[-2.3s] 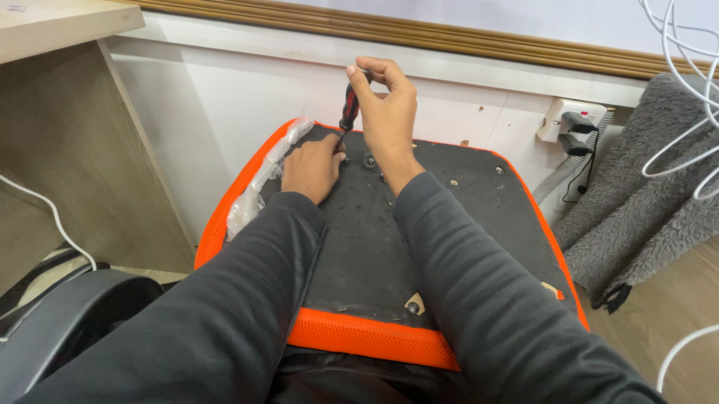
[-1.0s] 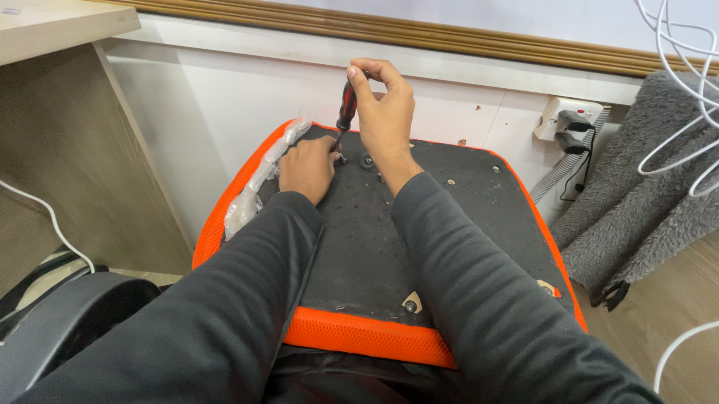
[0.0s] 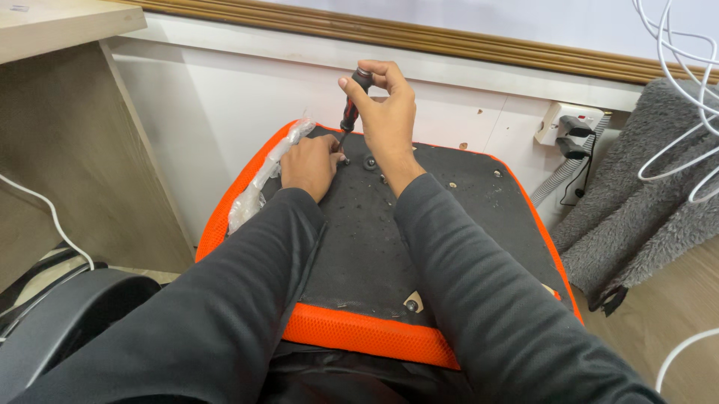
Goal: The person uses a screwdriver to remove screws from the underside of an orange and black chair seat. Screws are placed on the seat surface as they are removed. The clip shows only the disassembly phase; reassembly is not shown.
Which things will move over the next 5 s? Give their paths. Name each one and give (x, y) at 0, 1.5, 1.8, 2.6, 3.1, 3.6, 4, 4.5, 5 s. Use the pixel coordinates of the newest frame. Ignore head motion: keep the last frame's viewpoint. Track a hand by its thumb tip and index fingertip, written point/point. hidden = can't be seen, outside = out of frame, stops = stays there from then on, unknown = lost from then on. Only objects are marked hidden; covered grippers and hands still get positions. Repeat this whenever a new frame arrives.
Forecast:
left hand: (342, 155)/(336, 155) (335, 149)/(338, 150) (336, 152)/(338, 153) (341, 154)/(335, 151) (338, 152)/(338, 151) (339, 153)/(336, 154) (336, 154)/(338, 148) (329, 158)/(340, 146) (337, 150)/(342, 139)
right hand: (344, 81)/(361, 66) (338, 89)/(354, 59) (344, 86)/(362, 60) (350, 80)/(363, 65) (342, 78)/(351, 58) (346, 73)/(364, 66) (357, 69)/(370, 67) (361, 68)/(368, 55) (343, 69)/(353, 65)

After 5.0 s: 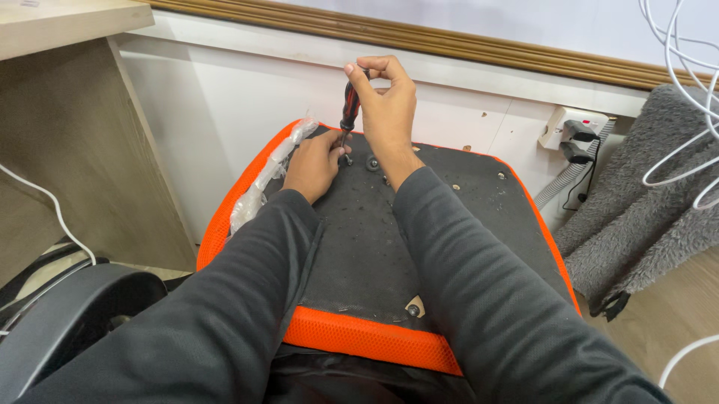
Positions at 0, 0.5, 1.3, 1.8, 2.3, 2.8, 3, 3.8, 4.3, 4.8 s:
left hand: (340, 150)/(345, 138) (341, 149)/(344, 144) (346, 151)/(343, 147) (345, 151)/(346, 143) (345, 154)/(346, 149) (347, 155)/(345, 148) (346, 154)/(348, 146) (344, 161)/(343, 154) (320, 143)/(335, 131) (345, 146)/(348, 138)
right hand: (349, 69)/(359, 65) (352, 69)/(364, 59) (352, 70)/(361, 62) (360, 67)/(364, 60) (361, 65)/(364, 67) (363, 67)/(368, 68) (363, 69)/(369, 71) (362, 70)/(371, 67) (376, 75)/(379, 61) (367, 73)/(369, 64)

